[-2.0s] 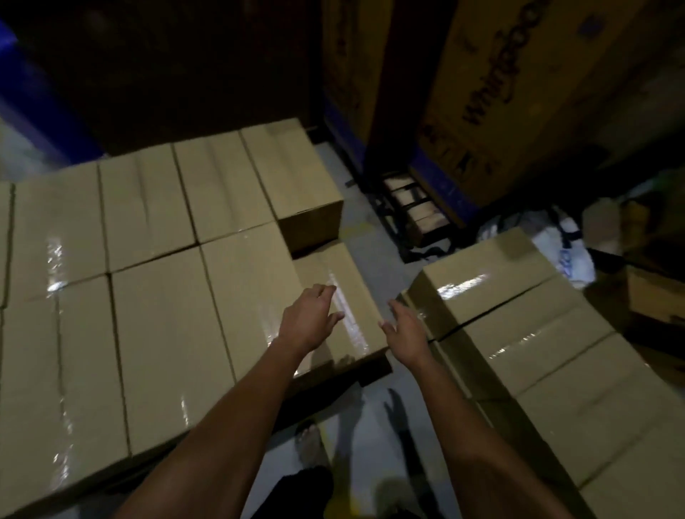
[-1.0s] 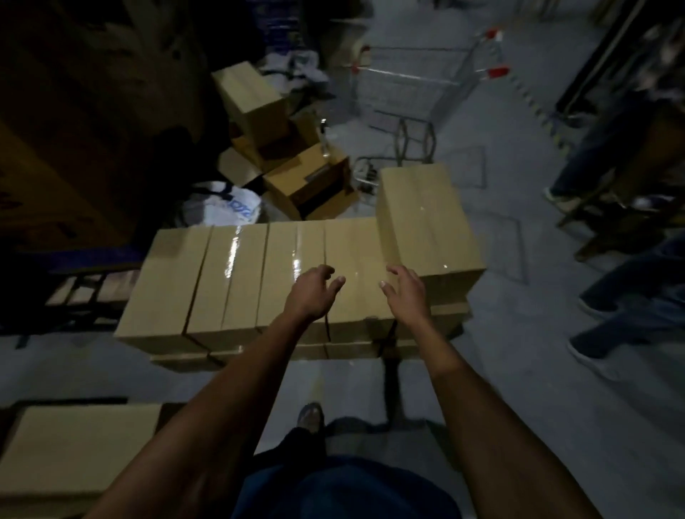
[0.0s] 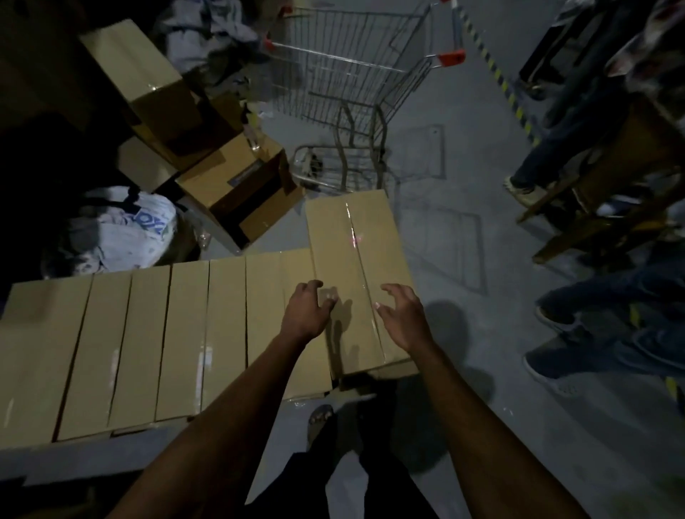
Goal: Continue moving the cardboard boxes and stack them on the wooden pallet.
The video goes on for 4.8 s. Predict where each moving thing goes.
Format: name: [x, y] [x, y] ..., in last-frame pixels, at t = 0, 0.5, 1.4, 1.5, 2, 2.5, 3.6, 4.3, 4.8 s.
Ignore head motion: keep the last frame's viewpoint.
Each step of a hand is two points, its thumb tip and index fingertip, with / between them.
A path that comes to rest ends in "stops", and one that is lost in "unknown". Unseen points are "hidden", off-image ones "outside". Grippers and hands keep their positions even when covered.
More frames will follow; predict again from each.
taped cardboard box with pink mark: [360, 280] [364, 275] [278, 315] [251, 350] outside outside outside outside outside
left hand: [335, 296]/[321, 285] [352, 285]/[324, 262] [259, 345]/[207, 325] [224, 387]/[164, 370] outside outside outside outside outside
right hand: [376, 308]/[380, 291] [380, 285]/[387, 258] [308, 318]/[299, 273] [277, 349]/[264, 299] outside outside outside outside outside

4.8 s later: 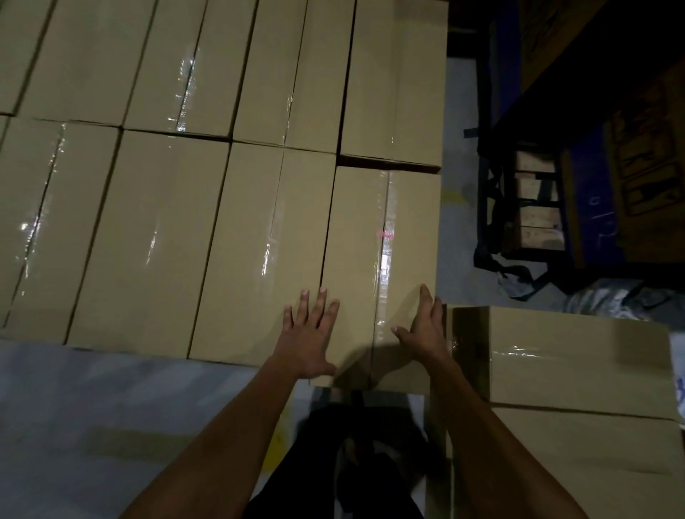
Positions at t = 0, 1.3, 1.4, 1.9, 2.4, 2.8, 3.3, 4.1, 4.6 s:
taped cardboard box with pink mark: [382, 273] [380, 265] [380, 264] [374, 247] stops
plain taped cardboard box: [578, 358] [578, 358] [578, 358] [578, 358] [578, 358] [578, 358] [578, 358] [570, 364] [653, 362]
left hand: [341, 372]/[334, 300] [314, 367]/[323, 317] [312, 375]/[324, 318] [384, 392]/[385, 353] outside outside [616, 399]/[607, 371] [566, 348]/[585, 317] [644, 341]/[664, 297]
right hand: [391, 330]/[424, 286] [398, 330]/[421, 289] [399, 335]/[418, 294] [438, 424]/[453, 396] outside outside [626, 454]/[641, 449] [560, 385]/[587, 406] [653, 401]/outside

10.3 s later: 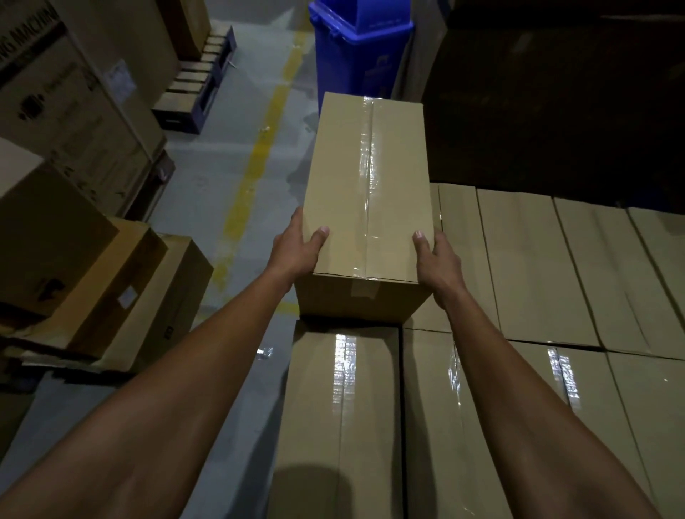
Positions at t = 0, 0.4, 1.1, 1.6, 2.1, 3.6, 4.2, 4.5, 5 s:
left hand: [326, 223]/[301, 208] [322, 228]/[302, 208] [333, 300]/[312, 284] outside/[504, 510] outside outside outside outside outside
right hand: [418, 231]/[425, 230] [418, 236]/[428, 230] [443, 333]/[444, 302] outside outside unknown

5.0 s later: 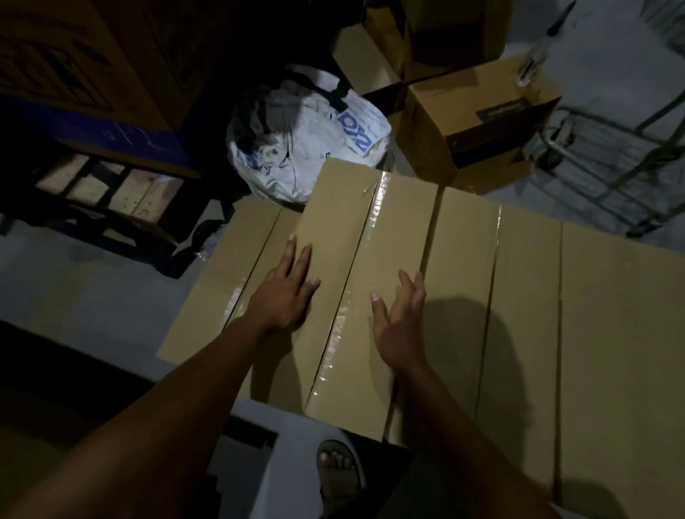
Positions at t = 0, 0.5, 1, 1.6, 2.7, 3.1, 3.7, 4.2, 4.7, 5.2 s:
plain taped cardboard box: [348, 289] [330, 289] [202, 187] hidden hidden hidden hidden hidden hidden hidden
left hand: [317, 276]/[307, 242] [295, 280]/[282, 236] [52, 199]/outside unknown
right hand: [376, 295]/[399, 272] [369, 295]/[392, 258] [328, 197]/[354, 92] unknown

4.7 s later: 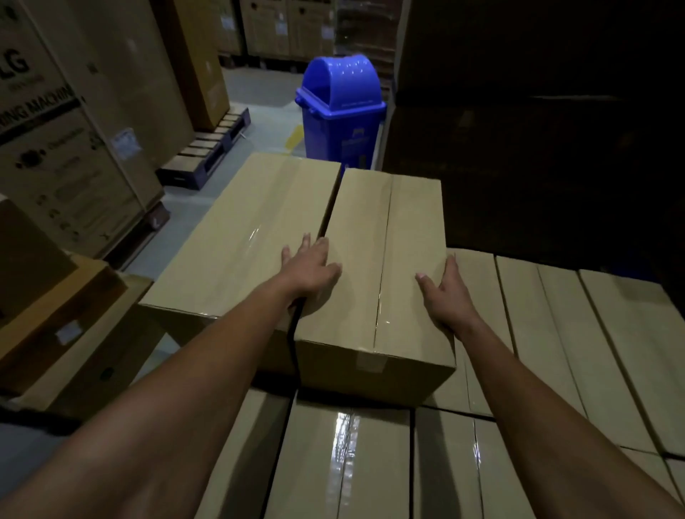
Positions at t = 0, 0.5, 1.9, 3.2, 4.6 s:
left hand: [338, 263]/[325, 237] [326, 354]/[311, 272] [311, 363]/[315, 276] unknown
right hand: [418, 274]/[448, 254] [421, 297]/[445, 282] [411, 322]/[436, 297] unknown

